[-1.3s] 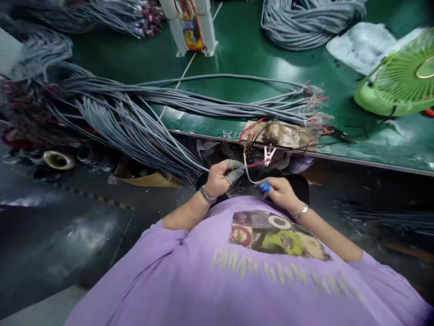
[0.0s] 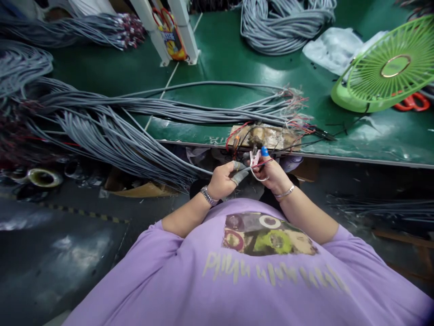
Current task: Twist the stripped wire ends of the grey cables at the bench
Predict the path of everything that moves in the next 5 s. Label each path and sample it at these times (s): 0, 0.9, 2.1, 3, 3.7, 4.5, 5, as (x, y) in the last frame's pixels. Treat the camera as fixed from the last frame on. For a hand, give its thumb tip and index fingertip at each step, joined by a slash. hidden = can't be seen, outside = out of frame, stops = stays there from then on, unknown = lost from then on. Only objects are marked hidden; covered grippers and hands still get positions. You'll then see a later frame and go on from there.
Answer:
grey cable with stripped wire ends: (203, 170) (202, 173) (205, 172) (201, 180) (201, 172) (203, 171) (195, 182)
left hand: (247, 173)/(245, 170) (243, 189)/(242, 187) (249, 179)/(247, 176) (237, 189)/(239, 185) (243, 176)/(239, 175) (244, 180)/(242, 178) (233, 200)/(231, 199)
right hand: (261, 141)/(254, 160) (270, 146)/(254, 164) (259, 141)/(250, 157) (254, 187)/(254, 184) unknown

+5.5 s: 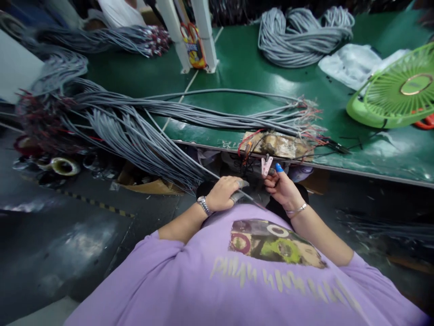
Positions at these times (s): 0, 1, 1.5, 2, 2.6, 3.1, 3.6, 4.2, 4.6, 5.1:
grey cable with stripped wire ends: hidden hidden hidden (204, 177) (193, 196) (200, 194) (201, 194) (192, 181) stops
left hand: (238, 192)/(244, 186) (232, 115)/(237, 111) (232, 110)/(236, 107) (252, 202)/(254, 201) (235, 199)/(231, 198) (244, 195)/(241, 192) (242, 184)/(237, 183) (216, 174)/(219, 188) (217, 178)/(219, 193) (217, 179)/(216, 191)
right hand: (277, 162)/(274, 177) (267, 177)/(269, 179) (267, 179)/(269, 180) (256, 181)/(260, 184) (259, 194)/(252, 183) (249, 186)/(252, 189) (250, 190)/(249, 192) (233, 182)/(229, 170) (219, 183)/(221, 181) (240, 187)/(243, 189)

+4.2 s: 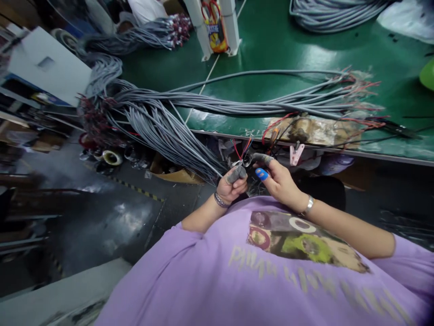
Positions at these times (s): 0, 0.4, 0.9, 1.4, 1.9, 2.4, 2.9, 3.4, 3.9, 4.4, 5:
grey cable with stripped wire ends: (216, 170) (215, 174) (215, 173) (216, 173) (218, 175) (218, 175) (220, 176) (222, 176) (220, 174) (216, 174) (220, 174)
left hand: (239, 164)/(241, 178) (240, 168)/(242, 183) (239, 169)/(238, 181) (239, 168)/(239, 181) (244, 180)/(243, 185) (245, 183)/(245, 186) (255, 194)/(253, 197) (261, 191)/(256, 194) (247, 175)/(249, 177) (243, 164)/(244, 172) (257, 186)/(258, 187)
right hand: (257, 171)/(253, 160) (243, 173)/(245, 171) (264, 178)/(267, 180) (266, 180)/(264, 173) (266, 171)/(265, 174) (266, 174)/(266, 175) (267, 180)/(267, 180) (263, 182)/(266, 182) (270, 178)/(274, 179) (269, 180)/(269, 179) (274, 190)/(274, 193)

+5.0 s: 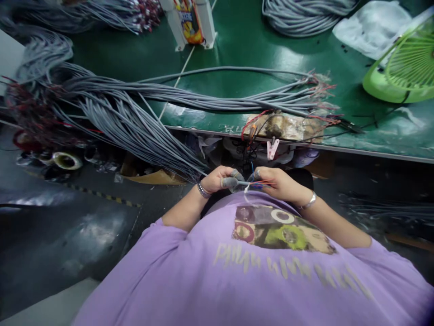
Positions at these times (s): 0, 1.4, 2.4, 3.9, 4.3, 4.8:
grey cable with stripped wire ends: (201, 172) (212, 165) (216, 164) (210, 170) (213, 166) (217, 166)
left hand: (238, 182)/(240, 183) (255, 182)/(254, 181) (260, 165)/(261, 162) (250, 179)/(253, 176) (256, 169)/(258, 167) (261, 170)/(261, 168)
right hand: (254, 184)/(255, 187) (270, 165)/(273, 168) (277, 133)/(273, 152) (277, 151)/(273, 160) (280, 135)/(271, 155) (281, 133)/(271, 151)

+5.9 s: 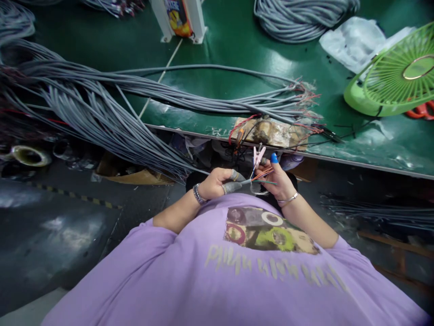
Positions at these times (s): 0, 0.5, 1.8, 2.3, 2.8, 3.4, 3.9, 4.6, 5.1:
grey cable with stripped wire ends: (201, 171) (199, 172) (202, 172) (202, 171) (202, 171) (199, 176) (188, 179) (193, 175) (199, 164)
left hand: (243, 188)/(244, 185) (241, 186)/(242, 183) (242, 187)/(244, 184) (241, 187)/(244, 184) (242, 187)/(244, 184) (239, 198)/(242, 196) (230, 185)/(230, 182) (239, 197)/(236, 204) (243, 176)/(243, 173)
right hand: (273, 149)/(263, 165) (266, 158)/(260, 170) (272, 113)/(273, 116) (266, 107)/(273, 112) (265, 100)/(276, 113) unknown

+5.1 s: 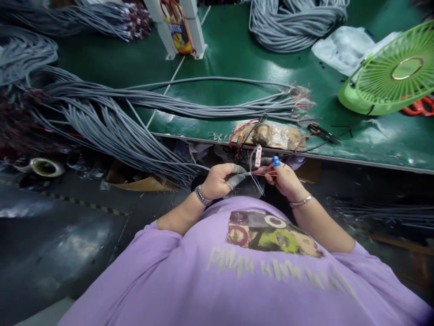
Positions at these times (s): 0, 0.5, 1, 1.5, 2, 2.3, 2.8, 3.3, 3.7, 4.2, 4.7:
grey cable with stripped wire ends: (202, 167) (205, 167) (207, 169) (206, 172) (202, 175) (206, 173) (206, 176) (202, 183) hidden hidden hidden
left hand: (244, 177)/(245, 175) (250, 173)/(247, 171) (251, 174)/(249, 174) (247, 186)/(245, 186) (242, 186)/(243, 184) (248, 177)/(249, 174) (248, 180)/(248, 180) (240, 195)/(241, 194) (228, 169)/(231, 161) (214, 123)/(209, 115) (210, 120)/(209, 110)
right hand: (271, 158)/(262, 171) (267, 145)/(259, 164) (263, 141)/(254, 155) (268, 148)/(257, 164) (266, 145)/(255, 161) (263, 143)/(254, 159) (264, 142)/(255, 158) (269, 148)/(262, 165) (268, 157)/(264, 165) (259, 166)/(261, 170) (257, 168)/(259, 172)

